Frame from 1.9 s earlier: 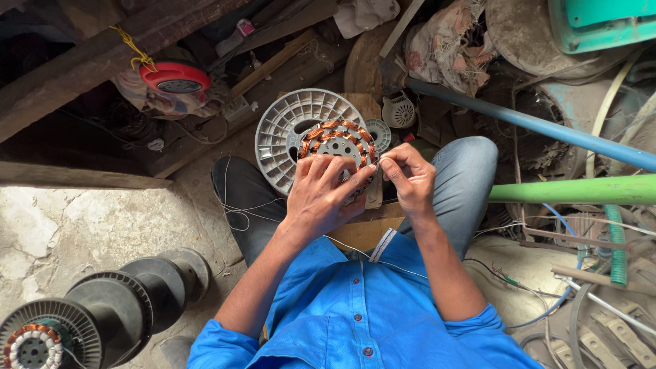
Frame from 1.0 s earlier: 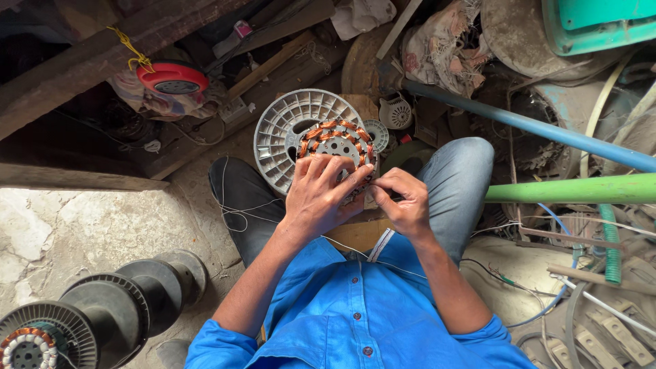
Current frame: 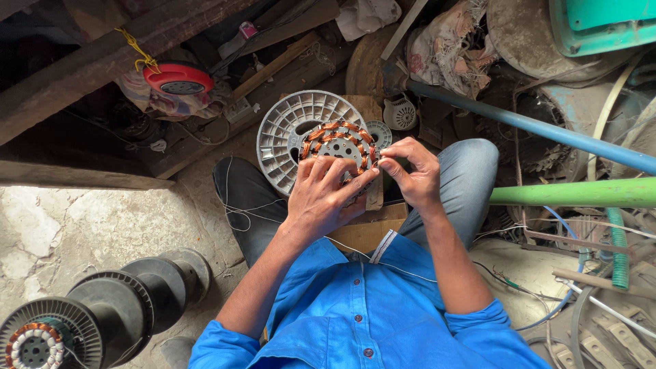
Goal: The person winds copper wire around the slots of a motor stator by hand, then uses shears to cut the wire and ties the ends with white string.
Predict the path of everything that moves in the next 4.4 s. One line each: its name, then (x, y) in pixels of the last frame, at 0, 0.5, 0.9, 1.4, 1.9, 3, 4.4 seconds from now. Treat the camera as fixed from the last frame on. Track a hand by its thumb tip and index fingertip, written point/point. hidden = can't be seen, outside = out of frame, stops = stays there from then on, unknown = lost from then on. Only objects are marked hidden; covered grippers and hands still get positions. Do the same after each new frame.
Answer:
thin copper wire: (378, 159) (382, 142) (384, 136) (408, 165) (431, 191) (414, 130) (412, 128)
right hand: (380, 163)/(384, 154) (390, 123)/(389, 115) (392, 118)/(392, 111) (436, 139)/(433, 130) (486, 185)/(497, 176) (380, 172)/(381, 162) (378, 190)/(377, 187)

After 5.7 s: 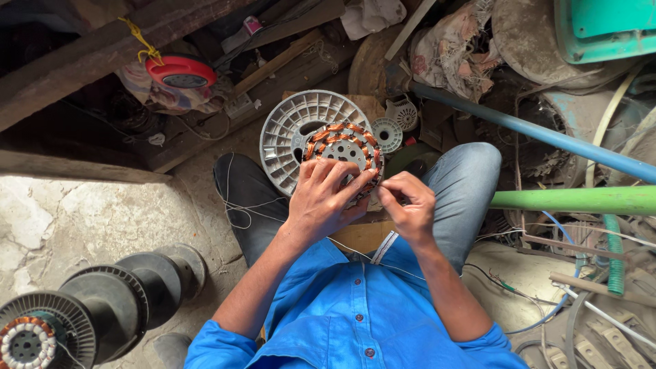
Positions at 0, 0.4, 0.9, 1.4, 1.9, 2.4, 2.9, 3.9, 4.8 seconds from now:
thin copper wire: (379, 184) (377, 187) (378, 182) (378, 181) (372, 165) (385, 162) (381, 180) (383, 160) (380, 181)
left hand: (362, 196)/(374, 169) (366, 197)/(372, 169) (367, 190)/(357, 173) (368, 190)/(358, 175) (369, 188)/(359, 173) (362, 199)/(377, 170) stops
right hand: (379, 190)/(381, 187) (377, 190)/(382, 186) (383, 187)/(385, 184) (384, 186)/(386, 184) (373, 166)/(379, 160) (389, 163)/(390, 161) (376, 185)/(376, 183) (389, 161)/(388, 159) (376, 186)/(378, 182)

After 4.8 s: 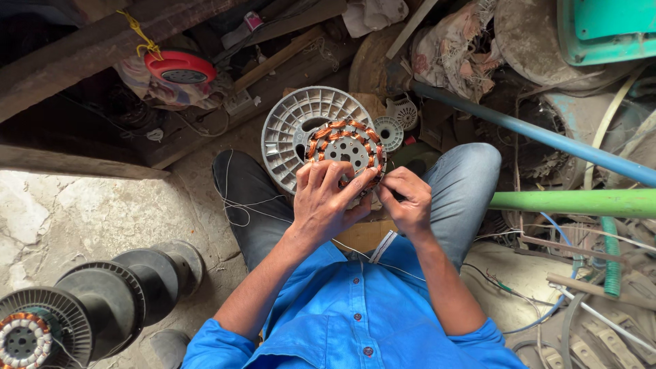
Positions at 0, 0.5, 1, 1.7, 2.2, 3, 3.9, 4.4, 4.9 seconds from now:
thin copper wire: (380, 181) (379, 186) (384, 161) (385, 172) (381, 185) (381, 161) (385, 172) (382, 176) (383, 181)
right hand: (377, 186)/(379, 183) (385, 189)/(384, 185) (388, 162)/(391, 157) (378, 174)/(373, 171) (381, 190)/(382, 184) (382, 161)/(387, 154) (375, 175)/(378, 168) (381, 182)/(384, 176) (381, 188)/(384, 180)

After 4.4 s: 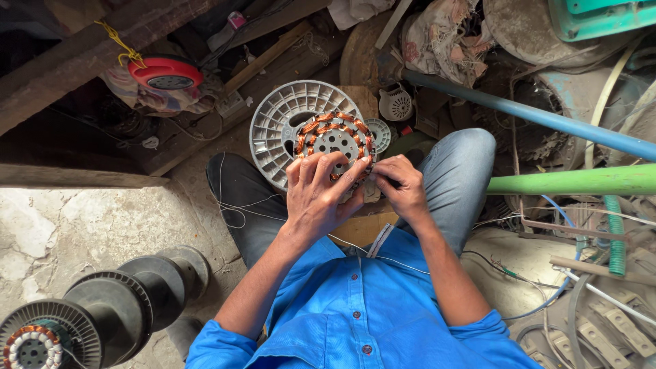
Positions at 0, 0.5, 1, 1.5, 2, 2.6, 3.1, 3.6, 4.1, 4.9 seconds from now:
thin copper wire: (372, 170) (372, 175) (371, 178) (372, 176) (369, 172) (369, 158) (370, 158) (334, 155) (328, 148) hidden
left hand: (357, 191)/(366, 159) (358, 189)/(365, 158) (357, 191)/(365, 159) (359, 192)/(365, 163) (357, 191)/(365, 160) (370, 167)/(363, 163) (343, 156)/(336, 155) (331, 162)/(325, 160) (330, 160)/(323, 145) (330, 165)/(336, 148)
right hand: (372, 177)/(374, 170) (371, 183)/(373, 175) (373, 185)/(373, 179) (372, 178)/(378, 177) (372, 174)/(378, 174) (372, 166)/(376, 158) (375, 166)/(377, 158) (361, 181)/(361, 166) (346, 189)/(354, 163) (348, 186)/(354, 162)

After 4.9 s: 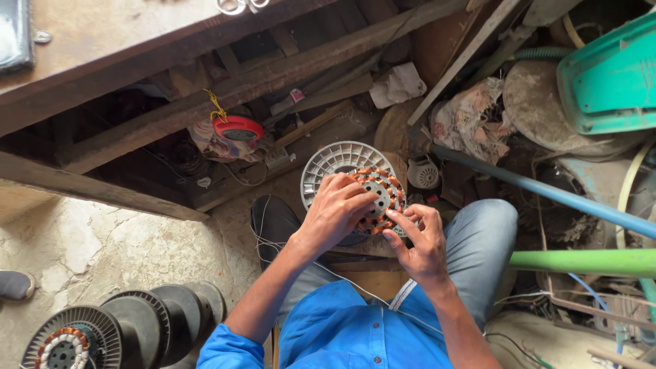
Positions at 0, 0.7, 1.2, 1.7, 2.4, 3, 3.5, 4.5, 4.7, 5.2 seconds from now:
large metal shears: (242, 3) (242, 3) (318, 22) (398, 42) (455, 220) (445, 217) (445, 217) (522, 216) (491, 207) (398, 171)
left hand: (369, 211)/(377, 197) (372, 214)/(373, 206) (370, 212)/(369, 202) (367, 211)/(367, 202) (370, 203)/(371, 197) (371, 203)/(373, 197) (365, 203)/(371, 195) (449, 239)/(452, 231) (447, 318)/(438, 306) (385, 304)/(400, 295)
right hand: (383, 232)/(391, 211) (298, 67)/(302, 60) unknown

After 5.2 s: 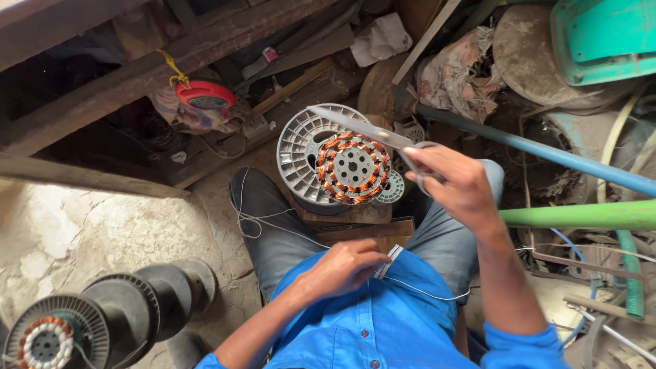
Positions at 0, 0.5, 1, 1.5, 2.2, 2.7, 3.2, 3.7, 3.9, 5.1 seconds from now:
thin copper wire: hidden hidden hidden (371, 248) (424, 229) (407, 230) (405, 236) (401, 214) (396, 218) (396, 206)
large metal shears: (382, 135) (340, 143) stops
left hand: (375, 272)/(389, 262) (372, 269)/(387, 257) (371, 267)/(380, 262) (334, 254)/(335, 245) (395, 216)/(402, 216) (399, 218)/(408, 216) (391, 205)/(402, 210) (390, 206)/(398, 213) (384, 207)/(390, 215) (377, 208)/(379, 210)
right hand: (419, 178)/(412, 149) (385, 171)/(363, 151) (388, 267)/(379, 239) (404, 259)/(406, 254) (444, 230)/(441, 228) (413, 230)/(411, 230) (425, 242)/(423, 230) (394, 263)/(392, 249) (408, 240)/(407, 226) (421, 197)/(423, 194)

